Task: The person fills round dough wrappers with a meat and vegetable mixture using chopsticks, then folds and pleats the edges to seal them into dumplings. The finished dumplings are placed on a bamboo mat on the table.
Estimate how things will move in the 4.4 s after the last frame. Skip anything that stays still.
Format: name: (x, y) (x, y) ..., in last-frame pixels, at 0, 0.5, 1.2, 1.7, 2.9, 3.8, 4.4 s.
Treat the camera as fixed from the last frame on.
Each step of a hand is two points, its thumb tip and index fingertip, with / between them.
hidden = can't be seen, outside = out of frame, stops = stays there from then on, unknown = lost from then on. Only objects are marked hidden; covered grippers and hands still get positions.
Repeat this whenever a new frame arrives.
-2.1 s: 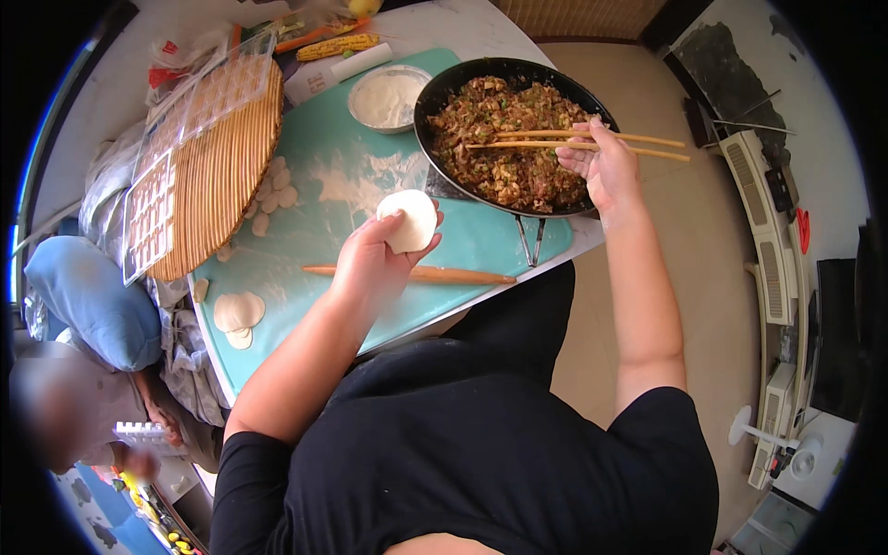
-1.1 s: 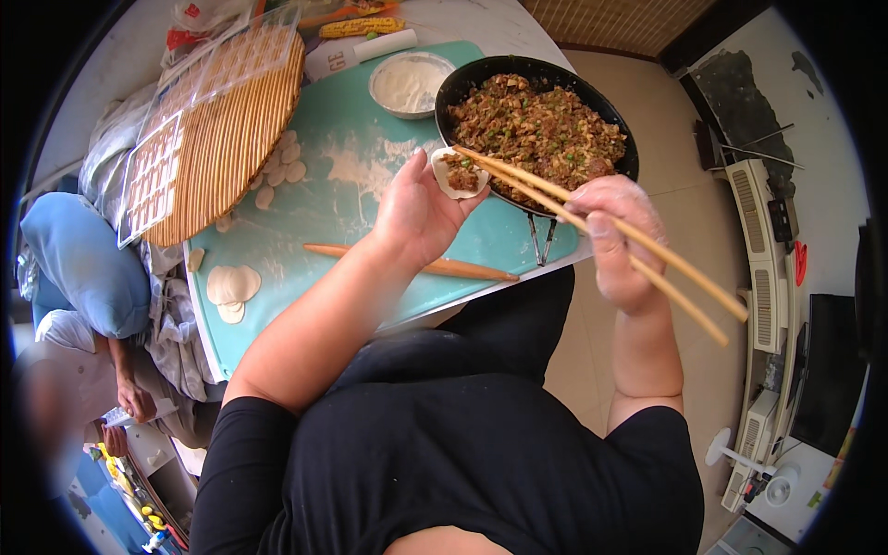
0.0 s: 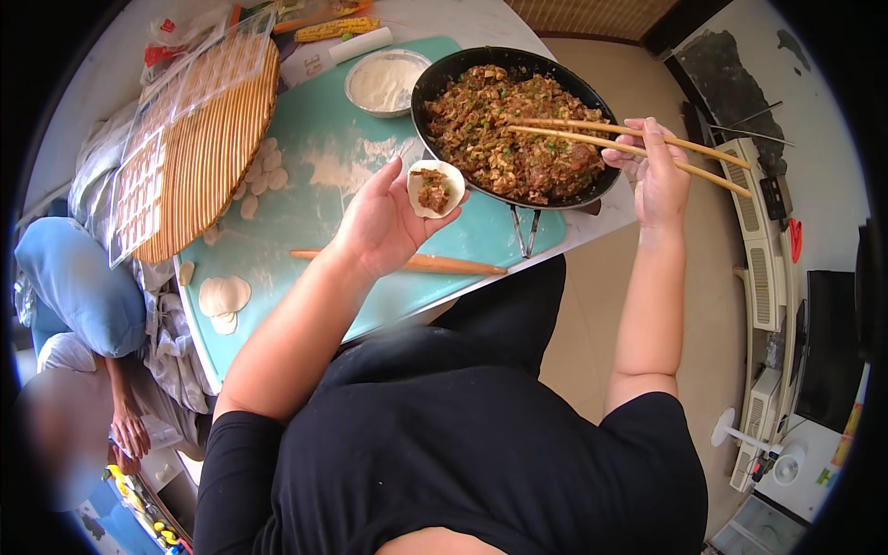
pair of long wooden chopsticks: (631, 142) (565, 128) (523, 252) (560, 185) (534, 196) (519, 188) (500, 208)
round dough dumpling wrapper: (434, 189) (424, 194) (417, 185) (415, 207) (411, 231) (395, 226) (387, 232)
left hand: (398, 155)/(448, 164) (386, 165)/(437, 171) (372, 159)/(426, 161) (365, 175)/(430, 180) (355, 194)/(426, 198) (342, 199)/(407, 191) (335, 206)/(396, 199)
right hand: (645, 121)/(622, 121) (564, 104)/(543, 114) (523, 246)/(517, 236) (638, 160)/(608, 160) (603, 137)/(580, 152) (591, 137)/(566, 149) (581, 143)/(548, 158)

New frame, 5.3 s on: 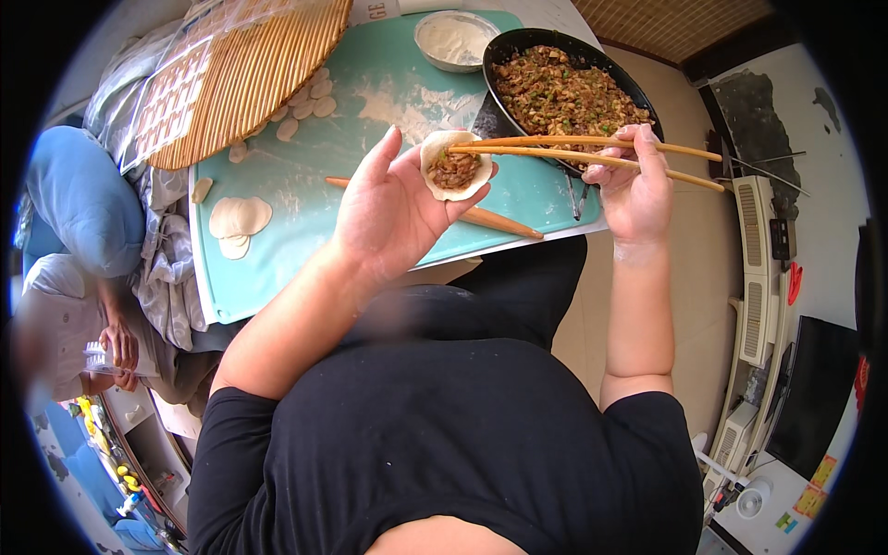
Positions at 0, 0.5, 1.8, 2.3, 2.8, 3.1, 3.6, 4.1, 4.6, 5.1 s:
pair of long wooden chopsticks: (586, 148) (586, 153) (639, 208) (639, 208) (639, 208) (639, 208) (690, 191) (599, 214) (588, 232) (579, 210)
round dough dumpling wrapper: (455, 165) (444, 166) (442, 220) (439, 219) (437, 210) (417, 191) (419, 191) (434, 193) (437, 197) (443, 200)
left hand: (399, 125)/(472, 133) (391, 130)/(458, 136) (422, 187)/(457, 189) (448, 238)/(461, 190) (453, 254)/(453, 176) (384, 174)/(426, 165) (391, 171)/(427, 171) (399, 173)/(437, 159) (407, 175)/(449, 165) (407, 167)/(449, 170)
right hand: (649, 132)/(626, 134) (648, 137)/(622, 139) (456, 250)/(451, 242) (456, 240)/(468, 229) (504, 237)/(510, 226) (639, 222)/(637, 215) (725, 191)/(706, 185) (699, 228)/(671, 215) (697, 237)/(665, 229) (680, 207)/(658, 208)

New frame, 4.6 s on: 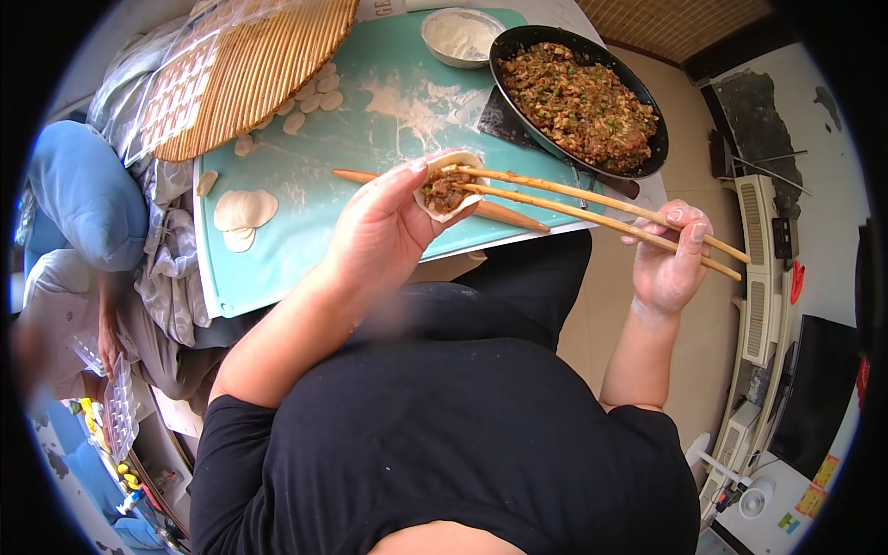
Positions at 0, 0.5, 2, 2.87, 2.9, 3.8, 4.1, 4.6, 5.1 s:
pair of long wooden chopsticks: (604, 208) (590, 194) (616, 204) (619, 207) (619, 206) (605, 184) (656, 188) (644, 194) (644, 194)
round dough dumpling wrapper: (448, 185) (454, 187) (461, 192) (467, 203) (467, 203) (462, 214) (453, 206) (443, 208) (431, 222)
left hand: (418, 162)/(460, 153) (418, 155)/(460, 158) (425, 159)/(468, 164) (423, 165)/(476, 169) (423, 165)/(476, 170) (429, 173)/(479, 184) (425, 174)/(455, 182) (419, 180)/(443, 185) (419, 202)/(440, 198)
right hand: (704, 225)/(673, 217) (686, 198)/(665, 199) (714, 213)/(688, 212) (715, 203)/(686, 205) (717, 204)/(687, 204) (702, 169)/(677, 173) (693, 186)/(673, 183) (531, 244)/(540, 223) (442, 248)/(440, 236)

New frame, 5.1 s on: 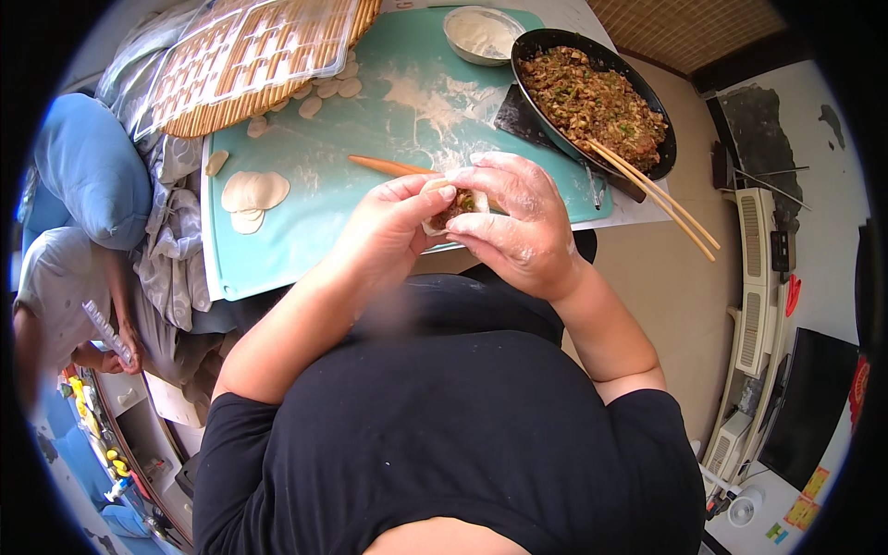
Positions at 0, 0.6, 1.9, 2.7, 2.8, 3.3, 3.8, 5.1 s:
left hand: (443, 188)/(463, 186) (477, 243)/(484, 186) (468, 237)/(473, 181) (461, 232)/(465, 173) (463, 233)/(467, 175) (464, 220)/(462, 169) (468, 220)/(464, 171) (471, 234)/(467, 174)
right hand: (465, 235)/(466, 221) (475, 225)/(488, 208) (520, 190)/(509, 205) (490, 211)/(492, 204) (503, 202)/(499, 192) (488, 206)/(490, 192) (478, 208)/(491, 189) (473, 224)/(471, 194)

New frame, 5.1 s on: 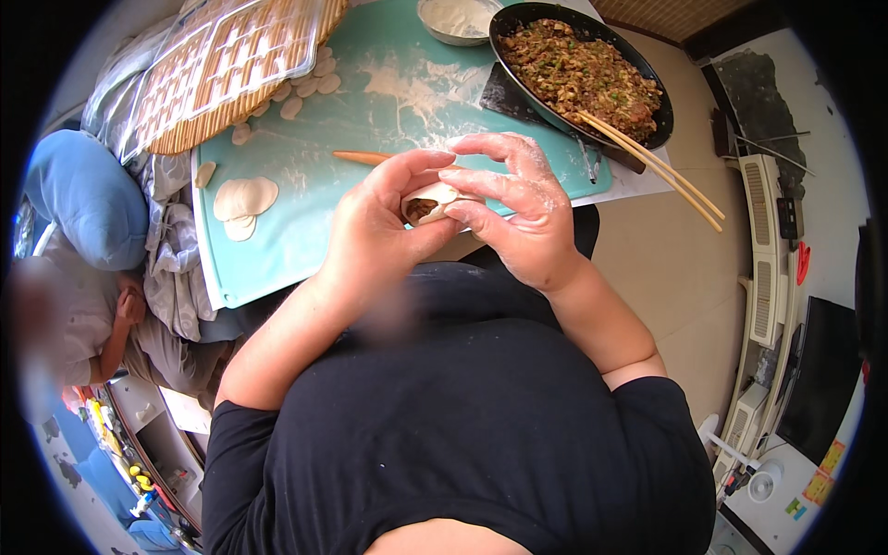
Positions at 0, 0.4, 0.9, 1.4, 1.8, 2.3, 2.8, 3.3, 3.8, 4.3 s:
round dough dumpling wrapper: (436, 203) (440, 211) (445, 191) (460, 166) (457, 167) (460, 172) (455, 177) (459, 176) (458, 185) (462, 193)
left hand: (456, 221)/(447, 158) (466, 228)/(460, 167) (448, 212)/(446, 164) (440, 187)/(428, 163) (435, 180)/(428, 163) (428, 185)/(431, 164) (426, 166)/(424, 158) (434, 187)/(427, 169) (432, 190)/(434, 175) (437, 197)/(447, 174)
right hand: (456, 210)/(450, 178) (471, 208)/(470, 198) (460, 217)/(442, 147) (454, 190)/(453, 137) (448, 191)/(455, 140) (446, 200)/(447, 148) (447, 200)/(452, 149) (447, 200)/(449, 154) (446, 204)/(442, 159) (449, 213)/(439, 165)

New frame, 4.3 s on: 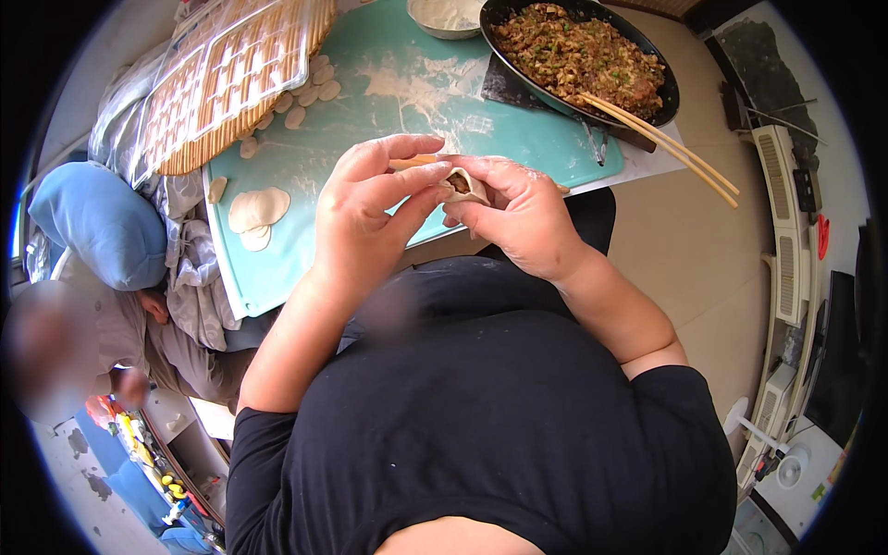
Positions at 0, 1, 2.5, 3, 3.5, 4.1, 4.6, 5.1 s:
round dough dumpling wrapper: (463, 187) (464, 209) (437, 199) (427, 204) (422, 207) (432, 213) (402, 209) (391, 207)
left hand: (439, 193)/(445, 170) (440, 216)/(446, 194) (406, 201)/(412, 139) (413, 195)/(422, 168) (387, 199)/(411, 142) (411, 209)/(423, 169) (404, 204)/(407, 171) (411, 222)/(402, 179)
right hand: (453, 208)/(439, 161) (454, 226)/(426, 199) (445, 213)/(413, 174) (434, 209)/(399, 196) (431, 203)/(397, 200) (459, 131)/(390, 183) (437, 129)/(376, 198) (420, 184)/(436, 198)

